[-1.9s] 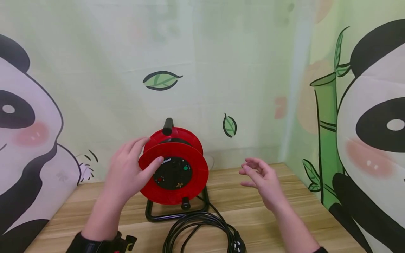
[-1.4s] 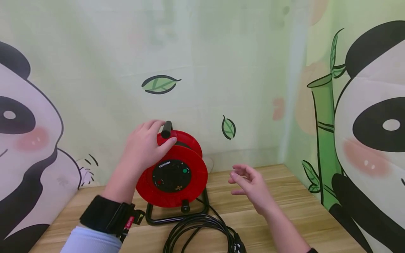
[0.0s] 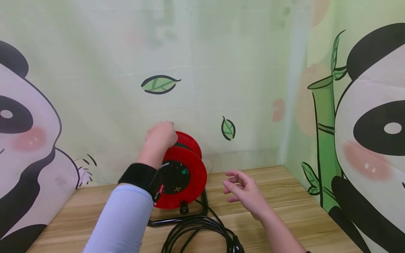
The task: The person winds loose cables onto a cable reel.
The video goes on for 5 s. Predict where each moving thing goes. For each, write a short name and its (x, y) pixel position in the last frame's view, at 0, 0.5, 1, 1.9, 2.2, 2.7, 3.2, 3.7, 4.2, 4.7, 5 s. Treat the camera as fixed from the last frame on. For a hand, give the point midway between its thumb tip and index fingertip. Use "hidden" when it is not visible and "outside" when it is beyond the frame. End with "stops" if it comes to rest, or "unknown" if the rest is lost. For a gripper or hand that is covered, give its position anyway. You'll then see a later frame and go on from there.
red cable reel: (172, 174) (172, 175) (164, 177) (143, 181) (136, 183) (120, 188) (118, 189) (115, 191) (112, 192) stops
left hand: (173, 136) (173, 135) (164, 135) (143, 137) (135, 136) (121, 137) (118, 137) (115, 138) (112, 138) stops
right hand: (220, 174) (221, 174) (218, 176) (202, 183) (193, 185) (182, 187) (181, 189) (181, 190) (181, 191) (186, 197) (189, 208)

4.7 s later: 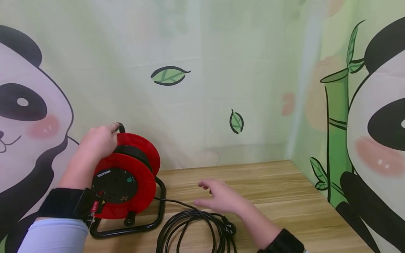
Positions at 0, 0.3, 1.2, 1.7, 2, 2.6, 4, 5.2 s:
black coiled cable with plug: (195, 231) (195, 231) (196, 231) (203, 224) (216, 219) (224, 209) (236, 202) (235, 205)
left hand: (122, 129) (122, 129) (122, 129) (122, 129) (122, 129) (122, 128) (122, 129) (126, 150)
right hand: (194, 188) (197, 199) (209, 212) (219, 206) (231, 199) (239, 192) (249, 188) (205, 158)

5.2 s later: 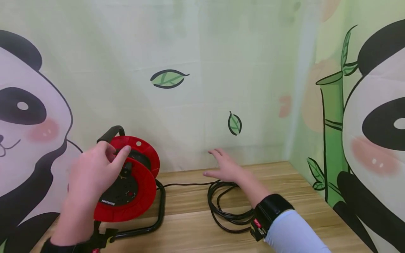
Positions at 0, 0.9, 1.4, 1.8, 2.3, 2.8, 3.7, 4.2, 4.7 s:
black coiled cable with plug: (235, 206) (237, 201) (238, 202) (234, 209) (237, 207) (238, 207) (233, 209) (226, 210) (224, 208)
left hand: (126, 152) (132, 170) (135, 170) (137, 171) (136, 171) (140, 174) (152, 197) (149, 208) (141, 214)
right hand: (204, 160) (183, 189) (187, 185) (207, 172) (229, 166) (227, 168) (207, 173) (195, 173) (184, 175)

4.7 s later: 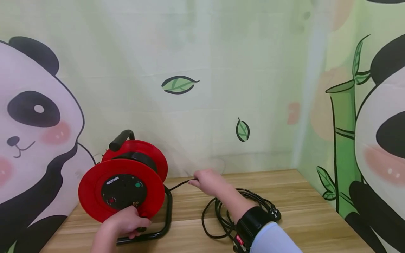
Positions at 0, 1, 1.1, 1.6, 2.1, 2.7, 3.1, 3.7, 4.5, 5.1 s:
black coiled cable with plug: (232, 215) (232, 210) (233, 210) (228, 218) (235, 218) (245, 215) (250, 213) (249, 212) (246, 213) (240, 215)
left hand: (149, 219) (123, 222) (124, 221) (124, 221) (124, 222) (123, 223) (123, 222) (121, 222) (110, 211) (100, 204)
right hand: (192, 180) (174, 190) (174, 190) (187, 186) (210, 177) (230, 172) (234, 171) (233, 172) (220, 174) (210, 176)

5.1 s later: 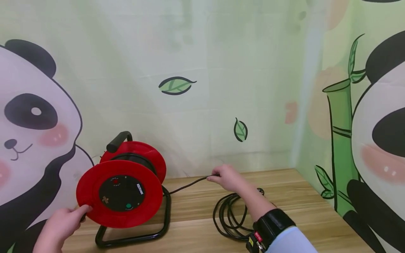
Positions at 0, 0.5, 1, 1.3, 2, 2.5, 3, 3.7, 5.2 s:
black coiled cable with plug: (239, 215) (236, 216) (243, 213) (245, 211) (246, 211) (243, 211) (236, 216) (238, 214) (236, 217)
left hand: (98, 205) (91, 189) (91, 180) (97, 174) (111, 172) (111, 172) (111, 172) (109, 172) (132, 171)
right hand: (208, 176) (197, 177) (189, 182) (184, 185) (173, 190) (182, 189) (201, 185) (225, 186) (206, 180)

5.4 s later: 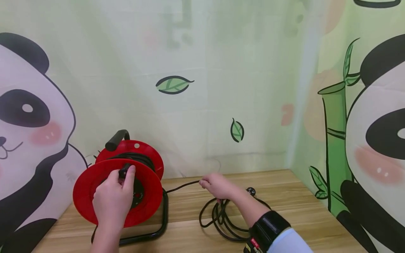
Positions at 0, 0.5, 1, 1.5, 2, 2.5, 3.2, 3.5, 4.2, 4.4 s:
black coiled cable with plug: (231, 216) (232, 216) (236, 212) (236, 211) (236, 211) (232, 215) (242, 215) (242, 215) (250, 209) (251, 209)
left hand: (134, 171) (142, 175) (152, 182) (159, 191) (159, 193) stops
right hand: (199, 181) (192, 183) (183, 188) (174, 192) (182, 194) (209, 191) (228, 190) (235, 182) (240, 166) (240, 166)

